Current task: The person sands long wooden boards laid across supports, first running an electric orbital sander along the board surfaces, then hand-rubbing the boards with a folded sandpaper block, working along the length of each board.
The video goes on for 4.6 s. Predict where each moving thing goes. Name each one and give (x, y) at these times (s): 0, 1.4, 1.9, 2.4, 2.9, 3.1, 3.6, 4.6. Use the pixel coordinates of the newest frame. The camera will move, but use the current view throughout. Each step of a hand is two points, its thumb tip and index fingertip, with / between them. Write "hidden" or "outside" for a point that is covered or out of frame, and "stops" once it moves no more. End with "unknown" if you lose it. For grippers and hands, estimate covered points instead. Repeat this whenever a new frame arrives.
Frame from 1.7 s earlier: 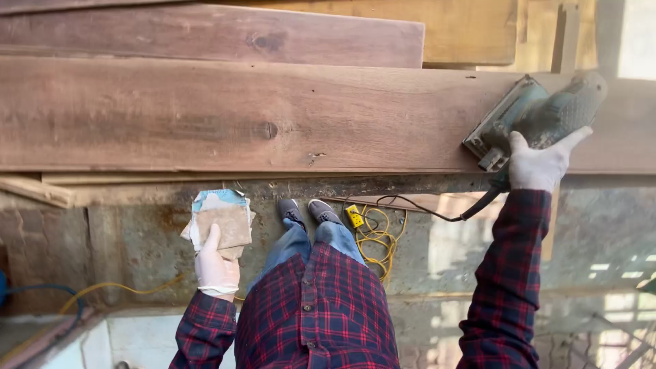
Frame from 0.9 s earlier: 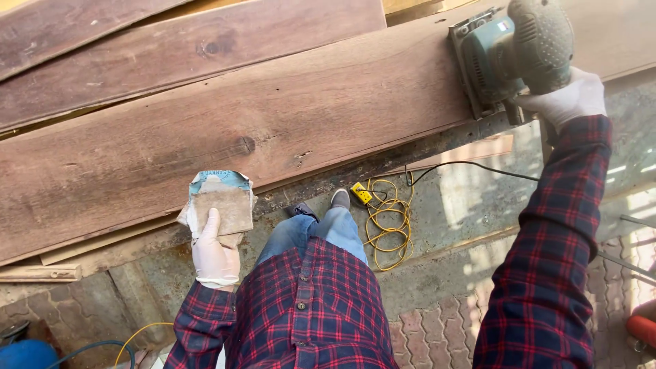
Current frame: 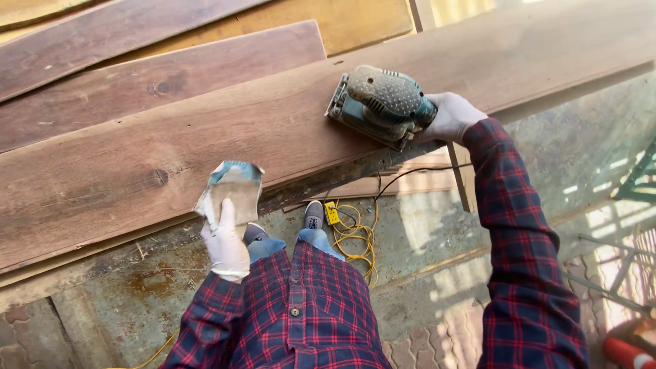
teal electric orbital sander: (381, 105) (319, 131) (279, 143) (210, 162) (140, 184) (128, 193) (141, 198) (321, 136)
folded sandpaper pieces: (233, 192) (330, 108) (279, 121) (199, 140) (122, 160) (100, 170) (116, 176) (337, 106)
left hand: (225, 204)/(231, 209) (324, 118)/(320, 104) (274, 132)/(264, 117) (191, 154)/(180, 136) (119, 177)/(101, 160) (104, 186)/(81, 172) (118, 191)/(96, 176) (332, 120)/(324, 104)
right hand: (415, 141)/(410, 117) (357, 147)/(363, 117) (321, 157)/(328, 130) (250, 171)/(248, 142) (175, 198)/(171, 166) (164, 205)/(162, 178) (175, 215)/(173, 184) (359, 151)/(364, 125)

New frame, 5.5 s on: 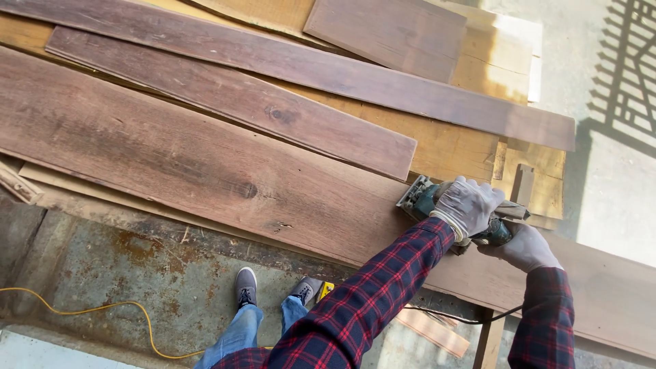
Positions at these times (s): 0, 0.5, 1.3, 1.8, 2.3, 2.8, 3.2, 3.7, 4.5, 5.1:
teal electric orbital sander: (456, 215) (401, 190) (370, 185) (350, 184) (331, 182) (301, 172) (283, 164) (270, 160) (233, 158) (196, 156)
folded sandpaper pieces: (506, 209) (438, 173) (396, 161) (373, 157) (350, 158) (316, 145) (296, 137) (283, 132) (239, 125) (198, 124)
left hand: (490, 210)/(492, 200) (423, 177)/(423, 166) (383, 168)/(381, 154) (361, 168)/(357, 150) (340, 169)/(336, 149) (303, 156)/(301, 138) (283, 146)/(279, 129) (272, 145)/(267, 124) (228, 138)/(221, 119) (191, 136)/(179, 115)
right hand: (481, 250)/(491, 234) (430, 218)/(437, 195) (397, 208)/(407, 186) (376, 205)/(385, 182) (356, 205)/(364, 184) (328, 193)/(327, 167) (306, 186)/(311, 159) (290, 182)/(294, 157) (255, 176)/(256, 147) (218, 173)/(222, 148)

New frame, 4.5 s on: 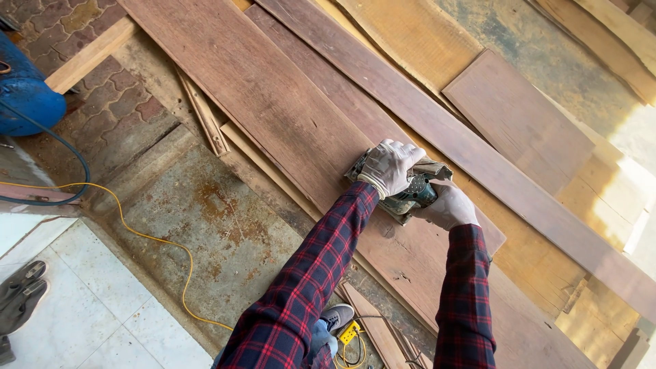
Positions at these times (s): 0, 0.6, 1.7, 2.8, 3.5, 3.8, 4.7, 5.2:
teal electric orbital sander: (402, 189) (372, 171) (427, 238) (465, 294) (424, 271) (402, 255) (327, 188) (299, 161)
folded sandpaper pieces: (430, 168) (397, 149) (461, 225) (515, 294) (462, 264) (434, 246) (351, 166) (317, 136)
left hand: (410, 171)/(418, 155) (381, 154)/(387, 134) (444, 227)/(449, 212) (498, 293)/(499, 279) (452, 274)/(447, 251) (425, 254)/(420, 231) (340, 170)/(339, 154) (311, 144)/(306, 122)
right hand: (413, 215)/(421, 188) (383, 195)/(392, 174) (440, 267)/(451, 242) (487, 332)/(498, 312) (440, 304)/(453, 279) (416, 287)/(429, 262) (333, 216)/(352, 200) (308, 188)/(325, 174)

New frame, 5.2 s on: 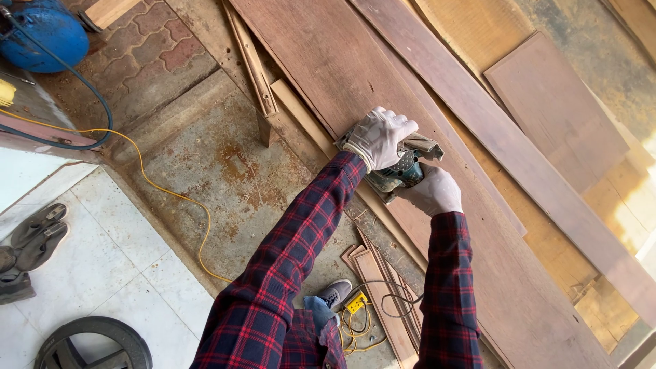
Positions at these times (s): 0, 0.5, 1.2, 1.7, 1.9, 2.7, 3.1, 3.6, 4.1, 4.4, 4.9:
teal electric orbital sander: (392, 166) (415, 199) (507, 301) (546, 361) outside outside (582, 366) (576, 360) (587, 354) (579, 341) (563, 321)
folded sandpaper pieces: (420, 145) (449, 183) (555, 309) outside outside (522, 180) (522, 190) (633, 239) outside outside (631, 345)
long wide reddish-brown board: (420, 223) (420, 223) (420, 223) (420, 223) (420, 223) (476, 238) (458, 213) (456, 225) stops
left hand: (411, 152)/(410, 129) (439, 189)/(439, 167) (539, 309)/(546, 292) outside/(593, 368) outside (506, 190)/(497, 183) (520, 192)/(499, 191) (624, 243)/(628, 234) outside/(647, 367) (636, 359)/(635, 354) (611, 332)/(613, 326)
right hand: (396, 194)/(411, 181) (418, 228)/(433, 213) (509, 334)/(522, 320) outside outside outside outside/(599, 363) outside outside outside/(600, 368) (570, 359)/(581, 345)

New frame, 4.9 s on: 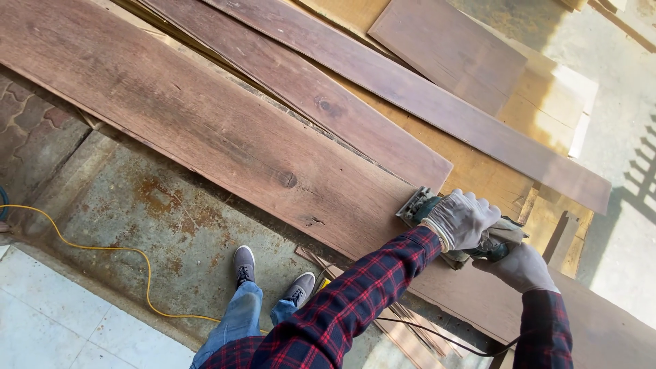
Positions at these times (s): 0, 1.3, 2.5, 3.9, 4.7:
teal electric orbital sander: (454, 230) (400, 205) (461, 257) (486, 295) (399, 253)
folded sandpaper pieces: (504, 229) (434, 193) (514, 263) (544, 316) (435, 257)
left hand: (485, 223)/(485, 216) (418, 195)/(418, 182) (498, 262)/(495, 248) (519, 307)/(524, 290) (415, 255)/(416, 243)
right hand: (476, 264)/(489, 246) (414, 235)/(429, 208) (479, 295)/(496, 280) (508, 335)/(518, 313) (424, 291)/(442, 271)

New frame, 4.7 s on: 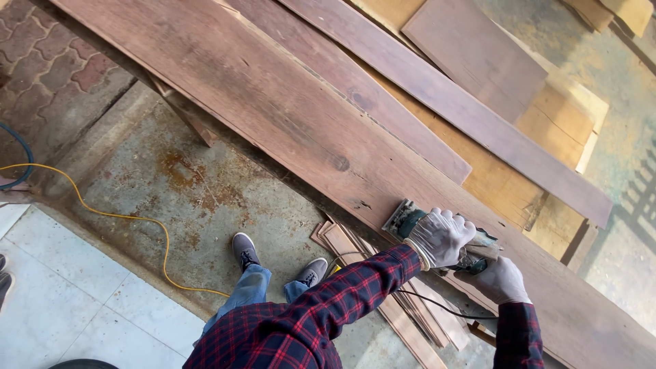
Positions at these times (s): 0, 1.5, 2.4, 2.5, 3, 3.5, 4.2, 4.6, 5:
teal electric orbital sander: (438, 240) (254, 118) (152, 29) (148, 23) (191, 55) (288, 96) (330, 140) (290, 116) (224, 86)
folded sandpaper pieces: (480, 244) (272, 94) outside outside (205, 28) (310, 72) (351, 121) (305, 92) (241, 60)
left hand: (460, 241)/(462, 231) (259, 93)/(258, 83) (153, 9)/outside (150, 3)/outside (192, 29)/(188, 15) (298, 78)/(296, 62) (341, 130)/(339, 111) (297, 102)/(291, 86) (232, 71)/(224, 51)
right hand: (456, 276)/(472, 260) (266, 145)/(285, 134) (158, 52)/(179, 39) (156, 49)/(176, 37) (204, 81)/(222, 68) (304, 131)/(327, 124) (353, 180)/(372, 177) (313, 154)/(334, 145) (245, 115)/(261, 101)

